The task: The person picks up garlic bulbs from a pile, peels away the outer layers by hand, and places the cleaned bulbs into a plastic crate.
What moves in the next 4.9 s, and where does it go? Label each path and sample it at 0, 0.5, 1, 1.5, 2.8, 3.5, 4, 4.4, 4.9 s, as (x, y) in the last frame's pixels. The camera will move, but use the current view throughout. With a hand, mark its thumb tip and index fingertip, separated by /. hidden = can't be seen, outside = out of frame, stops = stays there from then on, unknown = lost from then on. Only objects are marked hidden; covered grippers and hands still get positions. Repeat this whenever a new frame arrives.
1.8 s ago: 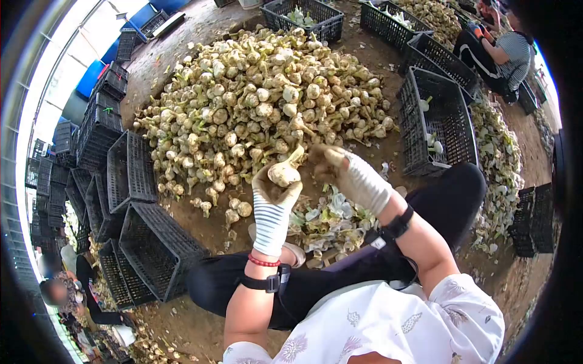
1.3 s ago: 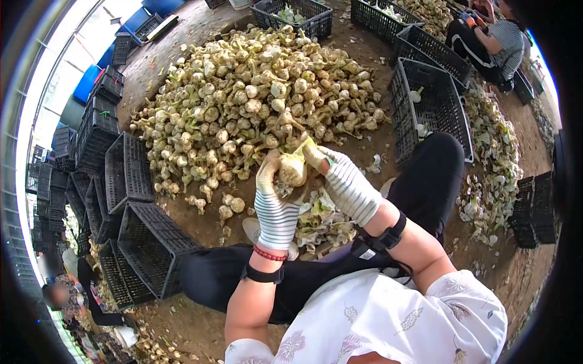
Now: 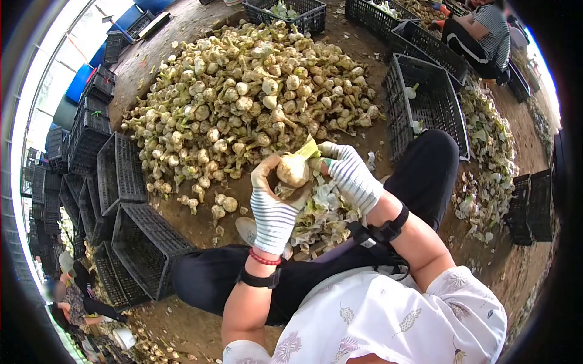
garlic bulb: (293, 169) (293, 161) (284, 162) (300, 169) (345, 146) (420, 107) (417, 108) (414, 109) (411, 110)
garlic bulb: hidden hidden hidden hidden hidden hidden (314, 123) (300, 145) (298, 153)
left hand: (307, 184)/(277, 158) (295, 163)/(286, 156) (280, 165)/(275, 158) (288, 179)/(288, 171) (349, 167)/(355, 156) (263, 141)/(259, 136) (274, 151)/(274, 150) (307, 154)/(290, 140) (303, 170)/(289, 141)
right hand: (311, 163)/(303, 156) (308, 172)/(304, 163) (318, 177)/(315, 148) (339, 165)/(334, 152) (373, 157)/(365, 127) (421, 99)/(412, 100) (310, 131)/(319, 122) (313, 142)/(305, 140) (301, 137)/(296, 141)

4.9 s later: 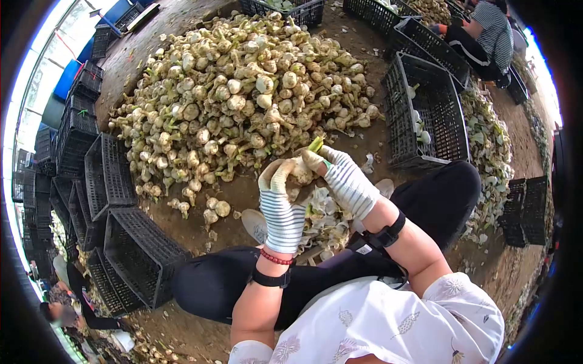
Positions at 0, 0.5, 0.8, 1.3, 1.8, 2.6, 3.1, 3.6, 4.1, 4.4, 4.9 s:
garlic bulb: (302, 169) (292, 167) (299, 163) (300, 173) (292, 171) (305, 160) (302, 161) (303, 163) (332, 179) (307, 6) hidden
left hand: (306, 186)/(293, 159) (291, 174)/(274, 157) (278, 165)/(271, 159) (289, 176)/(287, 172) (268, 176)/(275, 172) (287, 168)/(297, 169) (295, 167)/(297, 170) (287, 172)/(300, 173) (311, 168)/(311, 171) (289, 165)/(290, 165) (283, 169)/(283, 168)
right hand: (305, 152)/(298, 155) (310, 165)/(303, 162) (323, 170)/(314, 171) (338, 167)/(334, 154) (334, 162)/(333, 160) (325, 170)/(320, 154) (319, 170)/(321, 163) (323, 168)/(322, 159) (331, 185)/(325, 170) (332, 23)/(332, 24) (322, 138)/(321, 124)

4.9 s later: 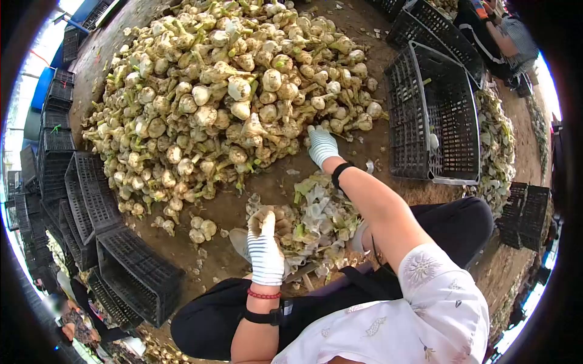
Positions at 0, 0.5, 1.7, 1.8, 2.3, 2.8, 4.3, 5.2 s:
garlic bulb: (314, 133) (273, 218) (278, 236) (280, 238) (276, 238) (290, 234) (282, 250) (288, 238)
left hand: (268, 213)/(268, 210) (290, 245)/(253, 213) (298, 257)/(258, 240) (302, 258)/(263, 243) (256, 246)/(277, 233) (268, 254)/(270, 242) (266, 257)/(260, 242) (273, 248)/(268, 239)
right hand: (315, 147)/(313, 128) (292, 216)/(280, 224) (300, 249)/(295, 229) (294, 257)/(289, 236) (306, 251)/(292, 235) (330, 230)/(323, 222) (321, 235)/(321, 225) (329, 232)/(328, 220)

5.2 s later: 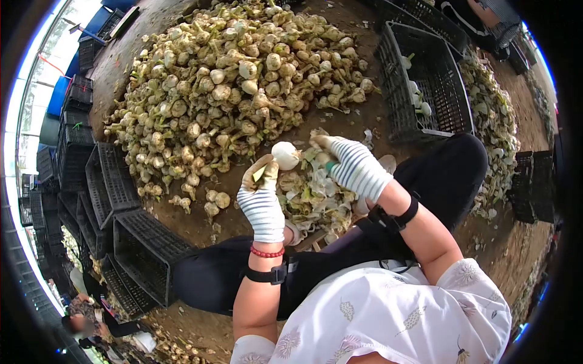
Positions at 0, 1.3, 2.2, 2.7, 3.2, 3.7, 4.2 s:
garlic bulb: (285, 156) (286, 149) (373, 92) (415, 67) stops
garlic bulb: hidden hidden (365, 93) (292, 150) (283, 161) stops
left hand: (272, 164)/(269, 159) (285, 142)/(283, 140) (288, 146)/(287, 142) (303, 160)/(274, 138) (282, 179)/(257, 161) (289, 177)/(256, 161) (299, 178)/(263, 161)
right hand: (321, 155)/(320, 146) (331, 165)/(331, 125) (354, 100)/(354, 95) (297, 141)/(296, 141) (277, 156)/(278, 152) (288, 143)/(278, 150) (289, 152)/(283, 151)

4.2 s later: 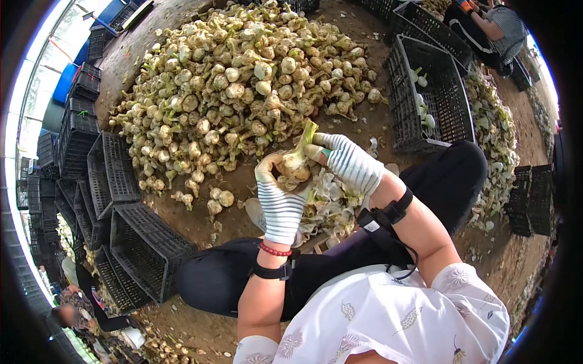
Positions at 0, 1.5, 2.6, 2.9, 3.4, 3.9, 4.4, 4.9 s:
garlic bulb: (294, 164) (290, 153) (425, 84) hidden hidden hidden hidden hidden
garlic bulb: hidden hidden hidden (345, 100) (254, 157) (249, 174) (260, 169) (264, 166)
left hand: (313, 177)/(279, 157) (295, 171)/(294, 160) (295, 148)/(288, 138) (290, 152)/(284, 145) (260, 164)/(250, 154) (267, 181)/(233, 170) (274, 179)/(244, 163) (278, 177)/(251, 157)
right hand: (306, 149)/(299, 150) (321, 148)/(318, 142) (348, 99)/(351, 96) (343, 109)/(345, 99) (269, 153)/(264, 143) (254, 162)/(253, 156) (257, 163)/(258, 155) (277, 159)/(272, 153)

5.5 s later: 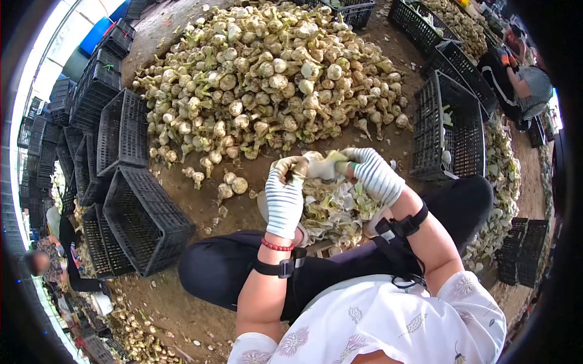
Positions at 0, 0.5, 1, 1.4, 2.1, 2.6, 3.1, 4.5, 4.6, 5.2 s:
garlic bulb: (312, 164) (313, 157) (313, 164) (325, 169) (377, 77) hidden hidden hidden hidden hidden
garlic bulb: hidden hidden hidden hidden hidden (373, 129) (337, 131) (309, 163) (313, 163) (311, 168)
left hand: (305, 164)/(304, 161) (312, 171)/(304, 164) (304, 173)/(296, 175) (308, 169)/(298, 162) (289, 156)/(290, 150) (304, 148)/(303, 144) (319, 148)/(314, 145) (317, 176)/(300, 151) (319, 178)/(303, 151) (297, 164)/(296, 163)
right hand: (338, 167)/(333, 163) (327, 163)/(327, 148) (338, 147)/(342, 142) (332, 181)/(324, 144) (380, 70)/(373, 68) (372, 127)/(374, 126) (345, 128)/(336, 118) (324, 150)/(319, 153) (322, 158)/(317, 157) (344, 173)/(336, 168)

